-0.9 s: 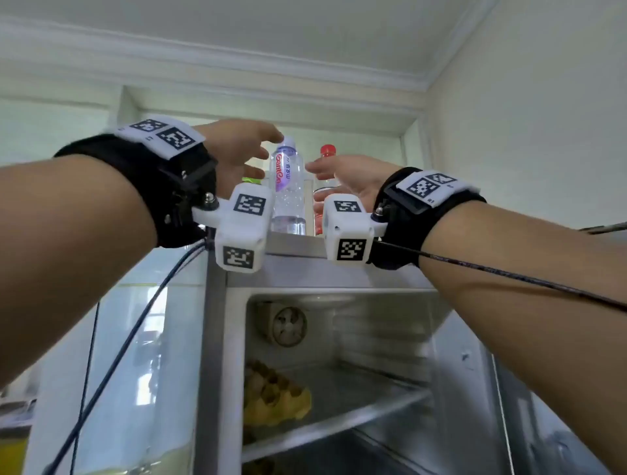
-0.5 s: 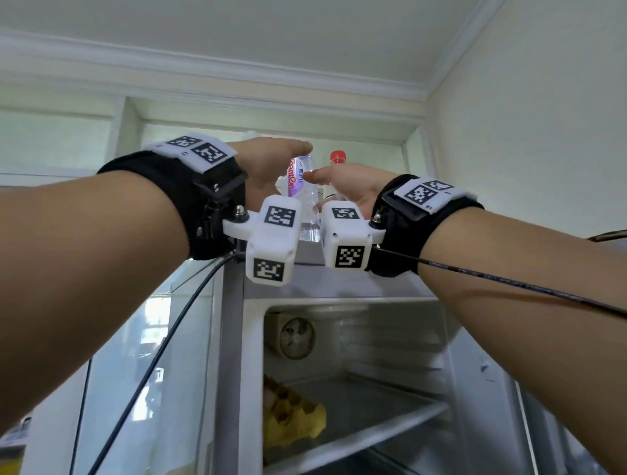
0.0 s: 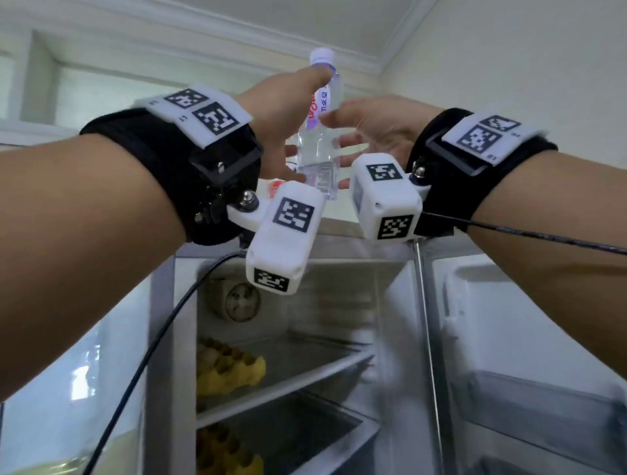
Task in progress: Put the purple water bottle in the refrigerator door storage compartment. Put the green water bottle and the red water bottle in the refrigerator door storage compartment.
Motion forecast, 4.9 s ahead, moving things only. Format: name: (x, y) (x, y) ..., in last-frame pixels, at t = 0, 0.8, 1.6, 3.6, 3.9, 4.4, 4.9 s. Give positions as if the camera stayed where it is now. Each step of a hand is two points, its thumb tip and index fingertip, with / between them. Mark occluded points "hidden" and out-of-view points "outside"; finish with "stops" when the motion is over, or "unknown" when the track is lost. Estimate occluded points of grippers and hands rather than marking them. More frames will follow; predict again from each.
purple water bottle: (319, 125) (511, 311) (504, 365) hidden hidden (501, 360) (501, 360)
green water bottle: (203, 157) (203, 157) (203, 157) (184, 158) (176, 110) (278, 75) (542, 193)
red-labeled water bottle: (281, 165) (281, 165) (281, 165) (281, 173) (301, 147) (370, 102) outside
left hand: (334, 79)/(330, 108) (522, 286)/(503, 291) (491, 308)/(485, 310) (201, 149)/(183, 149) (196, 94)/(179, 92) (305, 36)/(284, 58) (572, 164)/(539, 181)
right hand: (314, 126)/(321, 131) (494, 312)/(508, 282) (484, 321)/(499, 292) (271, 168)/(279, 166) (280, 135)/(300, 144) (354, 89)/(366, 92) outside/(622, 157)

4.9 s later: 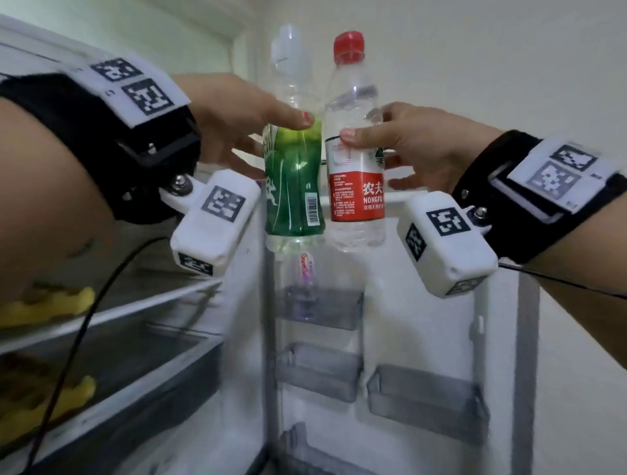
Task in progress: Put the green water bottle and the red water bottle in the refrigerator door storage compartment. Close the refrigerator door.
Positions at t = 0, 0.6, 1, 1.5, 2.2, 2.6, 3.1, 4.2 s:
green water bottle: (293, 145) (397, 284) (404, 332) (403, 346) (396, 351) (396, 351) (396, 351) hidden
red-labeled water bottle: (354, 143) (451, 292) (449, 339) (444, 348) (443, 363) (443, 363) (443, 363) hidden
refrigerator door: (397, 328) (397, 328) (397, 328) (397, 328) (397, 328) (397, 328) (364, 371) (140, 357)
left hand: (314, 128)/(306, 138) (413, 279)/(379, 247) (420, 331)/(387, 296) (417, 343)/(384, 310) (427, 403)/(422, 402) (404, 419)/(399, 430) (286, 433)/(293, 435) outside
right hand: (338, 138)/(352, 131) (437, 298)/(447, 263) (431, 344)/(448, 312) (426, 351)/(446, 324) (471, 354)/(479, 327) (521, 329)/(541, 300) (534, 306)/(538, 290) outside

